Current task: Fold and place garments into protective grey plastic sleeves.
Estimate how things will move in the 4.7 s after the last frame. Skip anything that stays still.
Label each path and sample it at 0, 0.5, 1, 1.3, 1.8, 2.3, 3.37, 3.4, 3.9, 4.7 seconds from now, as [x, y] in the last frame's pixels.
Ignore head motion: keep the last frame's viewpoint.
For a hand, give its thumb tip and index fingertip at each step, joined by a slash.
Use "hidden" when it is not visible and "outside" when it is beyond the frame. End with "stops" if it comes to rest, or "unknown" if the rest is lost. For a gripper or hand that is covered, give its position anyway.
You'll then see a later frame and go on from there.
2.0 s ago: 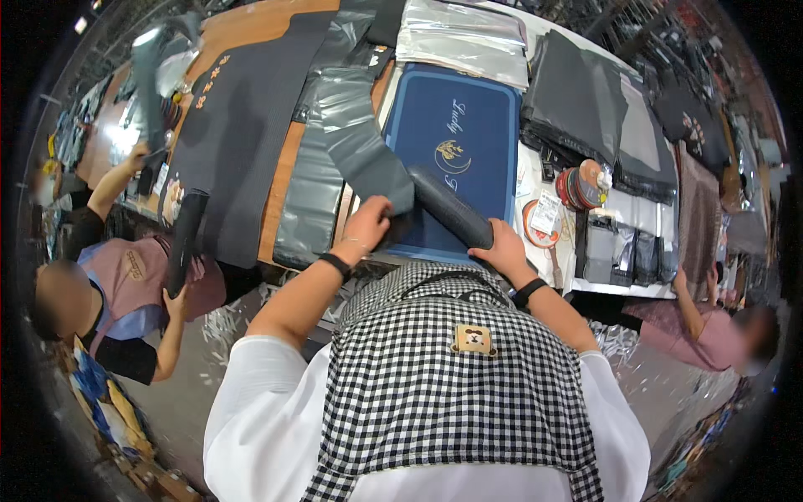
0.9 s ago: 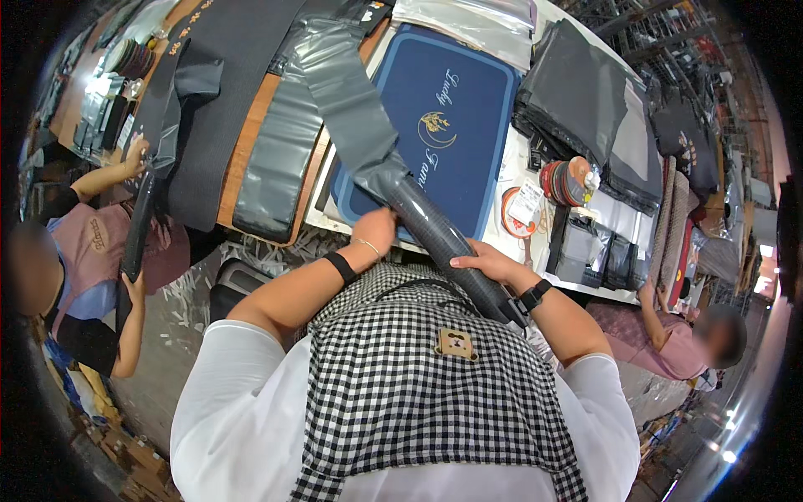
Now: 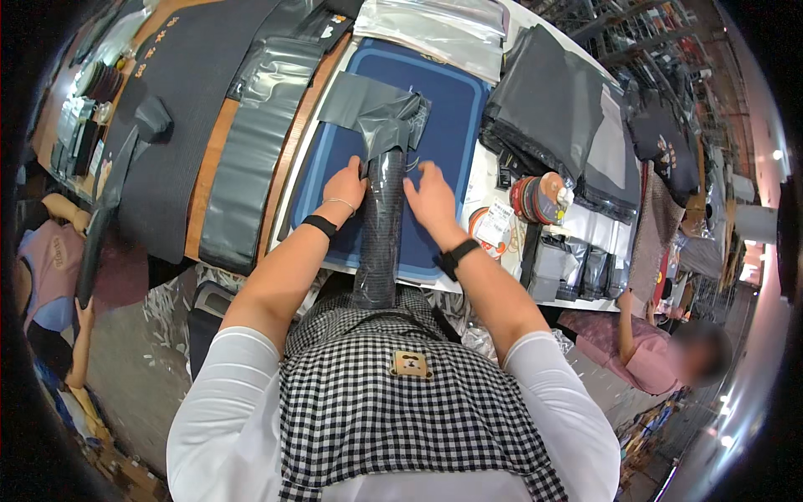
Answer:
rolled dark mat in clear wrap: [383, 220] [392, 232] [398, 232] [402, 232] [403, 226] [399, 236] [384, 253] [391, 259] [394, 172] hidden
long grey plastic sleeve: [379, 113] [390, 127] [389, 151] [388, 152] [380, 145] [364, 151] [343, 131] [349, 133] [394, 185] [421, 222]
left hand: [366, 177]/[357, 177] [373, 193]/[369, 189] [375, 226]/[376, 223] [379, 233]/[382, 225] [378, 206]/[375, 200] [390, 225]/[398, 222] [349, 253]/[350, 243] [357, 259]/[359, 248] [357, 201]/[369, 215] [317, 255]/[361, 283]
right hand: [405, 179]/[421, 170] [421, 191]/[421, 188] [420, 222]/[421, 219] [422, 226]/[425, 221] [396, 260]/[413, 242] [424, 221]/[431, 204] [407, 225]/[412, 218] [415, 235]/[419, 227] [430, 170]/[438, 186] [509, 216]/[528, 251]

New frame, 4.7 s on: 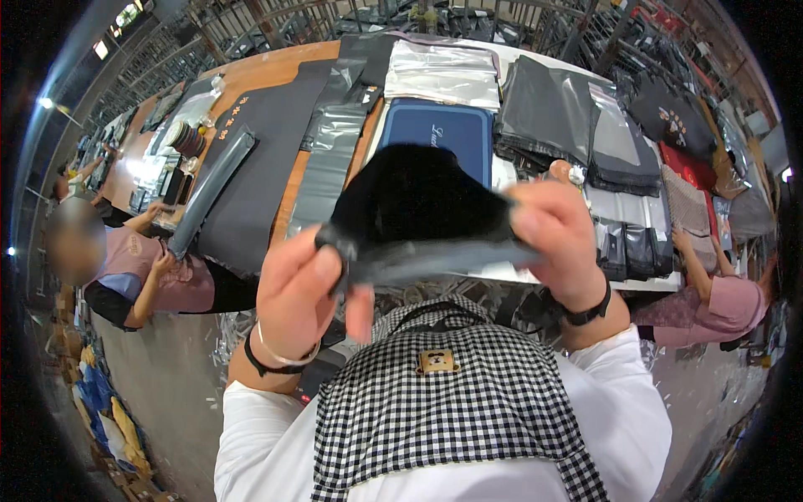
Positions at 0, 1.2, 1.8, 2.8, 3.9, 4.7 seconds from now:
long grey plastic sleeve: [420, 220] [427, 132] [436, 108] [434, 98] [449, 71] [493, 66]
white shipping label: [526, 174] [526, 174] [526, 174] [526, 174] [526, 174] [475, 103]
left hand: [319, 251]/[362, 279] [398, 218]/[405, 227] [401, 208]/[404, 207] [399, 192]/[426, 171] [443, 135]/[443, 88] [485, 135]/[489, 118]
right hand: [507, 214]/[527, 249] [450, 220]/[448, 230] [394, 202]/[395, 194] [443, 200]/[436, 186] [526, 231]/[530, 227] [509, 149]/[508, 136]

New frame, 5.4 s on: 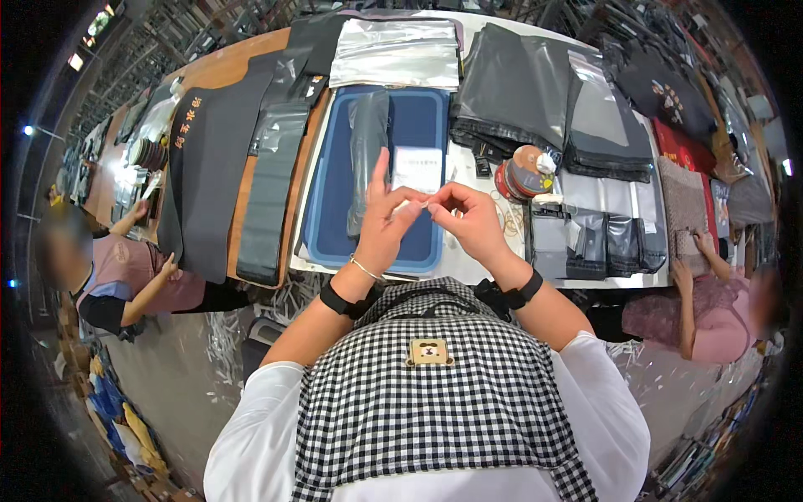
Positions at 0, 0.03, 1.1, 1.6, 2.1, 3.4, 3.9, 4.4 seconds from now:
long grey plastic sleeve: [368, 153] [368, 153] [380, 157] [434, 138] [492, 279] hidden hidden hidden
white shipping label: [417, 172] [425, 178] [385, 165] [456, 186] hidden hidden hidden hidden
left hand: [419, 205]/[420, 195] [421, 206]/[422, 200] [395, 161]/[367, 130] [432, 149]/[422, 135] [472, 248]/[487, 222] [350, 192]/[356, 175] [371, 217]/[374, 203] [376, 275]/[381, 239]
right hand: [432, 207]/[433, 209] [432, 207]/[434, 209] [497, 280]/[502, 280] [519, 216]/[513, 207] [501, 283]/[489, 278] [403, 234]/[393, 232] [401, 240]/[397, 235] [441, 252]/[438, 247]

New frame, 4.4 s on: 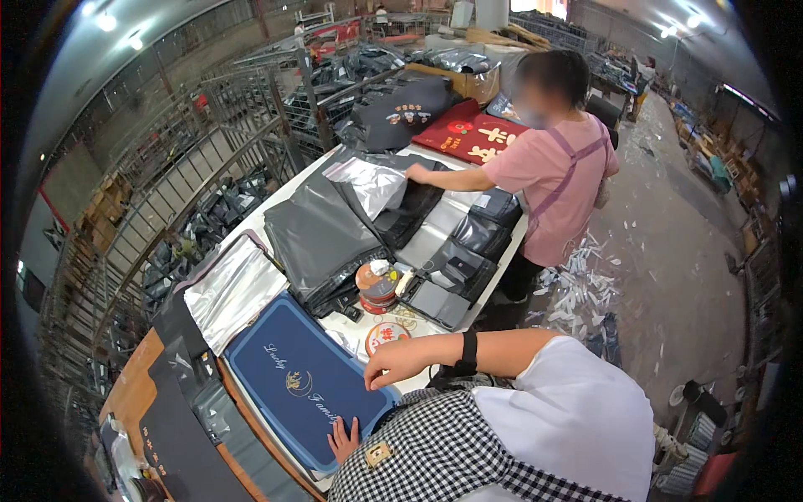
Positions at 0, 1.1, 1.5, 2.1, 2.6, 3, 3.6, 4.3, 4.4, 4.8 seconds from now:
small blue Lucky Family mat: [299, 383] [299, 383] [299, 383] [297, 382] [267, 383] [299, 384] [297, 383] stops
white shipping label: hidden hidden hidden hidden hidden hidden hidden [336, 330] [339, 335] [359, 336]
left hand: [379, 441]/[354, 419] [338, 408]/[329, 395] [350, 433]/[346, 415] [356, 438]/[347, 425] [283, 419]/[286, 403] [358, 449]/[362, 431] [308, 443]/[310, 428] [349, 454]/[336, 435] [355, 450]/[336, 433] [359, 453]/[337, 433]
right hand: [375, 389]/[373, 388] [417, 370]/[412, 364] [414, 380]/[410, 372] [395, 387]/[396, 391] [394, 394]/[399, 390] [393, 386]/[397, 387] [322, 368]/[327, 363] [339, 329]/[343, 322] [337, 328]/[344, 321] [376, 332]/[380, 330]

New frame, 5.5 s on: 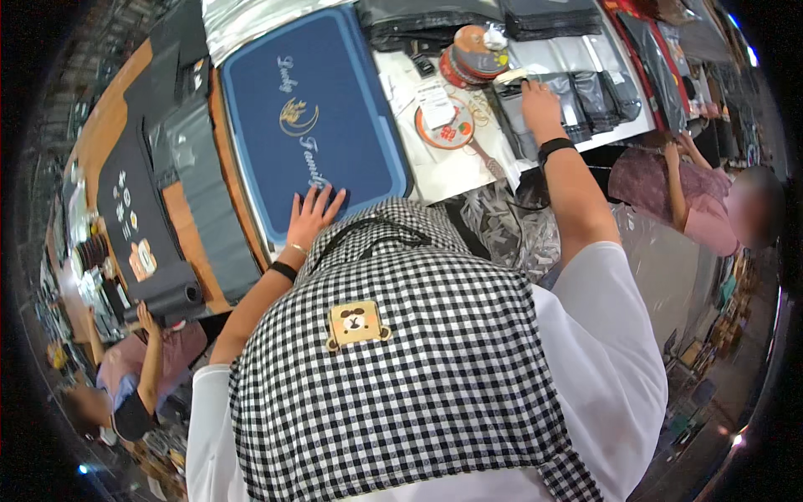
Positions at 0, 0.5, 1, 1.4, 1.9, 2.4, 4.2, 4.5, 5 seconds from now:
small blue Lucky Family mat: [299, 118] [299, 118] [303, 116] [306, 118] [306, 118] [310, 118] [323, 142] [314, 141] [314, 146]
small black packet: hidden [527, 87] [342, 151] [343, 151] [343, 151] [343, 151] hidden hidden hidden
left hand: [317, 207]/[343, 190] [321, 228]/[324, 193] [296, 219]/[308, 202] [296, 199]/[297, 186] [294, 202]/[294, 194] [288, 172]/[278, 144] [304, 198]/[315, 177] [312, 199]/[314, 171] [307, 207]/[315, 183]
right hand: [527, 94]/[528, 94] [536, 92]/[537, 95] [374, 196]/[357, 162] [368, 165]/[362, 156] [376, 177]/[375, 168] [356, 158]/[367, 116] [499, 172]/[487, 165] unknown

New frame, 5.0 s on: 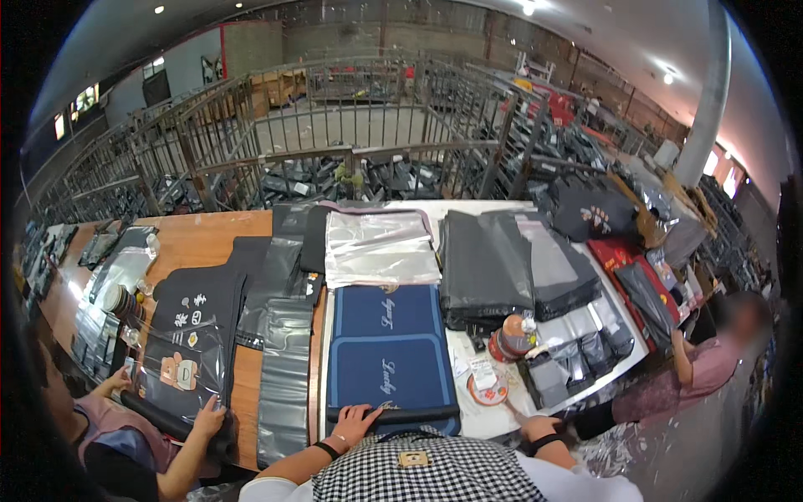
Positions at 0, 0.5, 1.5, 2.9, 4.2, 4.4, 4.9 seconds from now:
small blue Lucky Family mat: [390, 380] [394, 380] [397, 379] [401, 381] [399, 370] [396, 369] [394, 335]
left hand: [369, 424]/[383, 408] [372, 412]/[387, 402] [369, 417]/[385, 401] [381, 429]/[391, 407] [385, 391]/[383, 384] [382, 375]/[381, 366] [394, 314]/[391, 296]
right hand: [514, 429]/[519, 425] [542, 256]/[510, 229] [474, 332]/[464, 327] [440, 432]/[438, 426] [428, 398]/[430, 386] [421, 392]/[424, 369] [403, 360]/[404, 326]

